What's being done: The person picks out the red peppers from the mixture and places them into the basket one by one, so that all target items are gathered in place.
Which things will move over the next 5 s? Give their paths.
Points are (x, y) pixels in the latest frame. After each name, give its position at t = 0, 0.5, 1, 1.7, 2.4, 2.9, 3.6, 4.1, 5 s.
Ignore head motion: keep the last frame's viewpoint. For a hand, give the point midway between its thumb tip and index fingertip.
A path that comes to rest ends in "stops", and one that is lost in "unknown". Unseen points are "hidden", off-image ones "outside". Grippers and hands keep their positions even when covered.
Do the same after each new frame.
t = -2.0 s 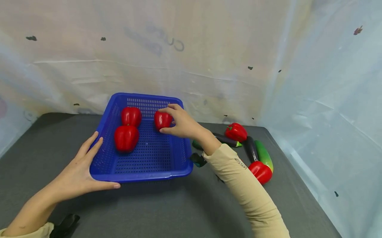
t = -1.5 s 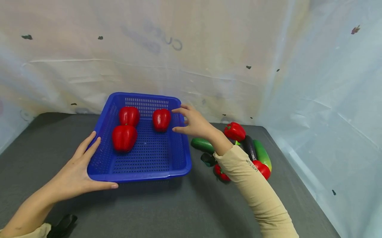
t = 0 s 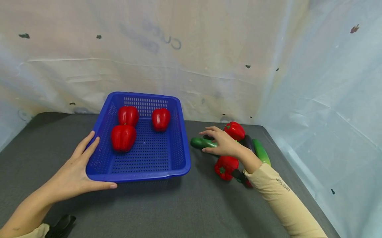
red bell pepper: (226, 167) (226, 167) (226, 167) (227, 166) (226, 162) (226, 163) (220, 161) (218, 161) (213, 154)
right hand: (199, 143) (206, 149) (210, 155) (219, 167) (221, 157) (223, 151) (216, 159) (213, 164) (209, 157)

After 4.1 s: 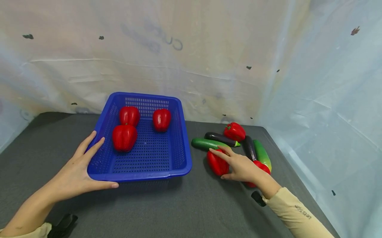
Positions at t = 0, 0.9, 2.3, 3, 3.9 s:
red bell pepper: (218, 162) (213, 155) (200, 131) (185, 121) (164, 113)
right hand: (214, 164) (210, 158) (196, 133) (180, 122) (159, 112)

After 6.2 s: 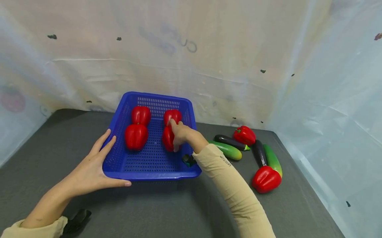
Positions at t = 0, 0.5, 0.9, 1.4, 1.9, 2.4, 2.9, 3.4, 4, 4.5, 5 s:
right hand: (169, 135) (167, 135) (169, 129) (177, 125) (188, 126) (203, 128) (217, 131) (228, 133) (235, 134) stops

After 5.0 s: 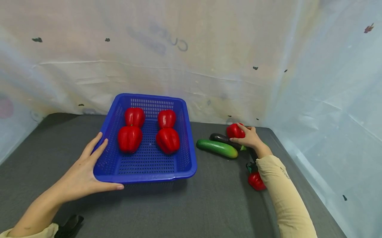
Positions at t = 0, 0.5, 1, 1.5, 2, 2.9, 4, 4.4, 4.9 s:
red bell pepper: (236, 132) (236, 132) (236, 132) (234, 128) (233, 124) (221, 120) (206, 121) (198, 123) (187, 127)
right hand: (233, 131) (233, 131) (232, 131) (230, 127) (230, 123) (217, 119) (202, 121) (194, 123) (182, 126)

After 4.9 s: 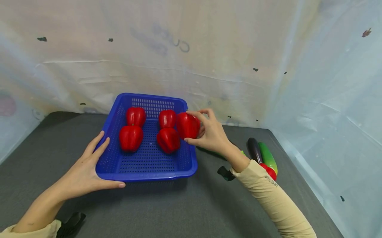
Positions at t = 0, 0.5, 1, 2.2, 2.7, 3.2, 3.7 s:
red bell pepper: (188, 126) (175, 132) (165, 138) (136, 155) (131, 158) (126, 161) (126, 161)
right hand: (183, 126) (170, 132) (159, 137) (130, 153) (123, 155) (123, 153) (129, 146)

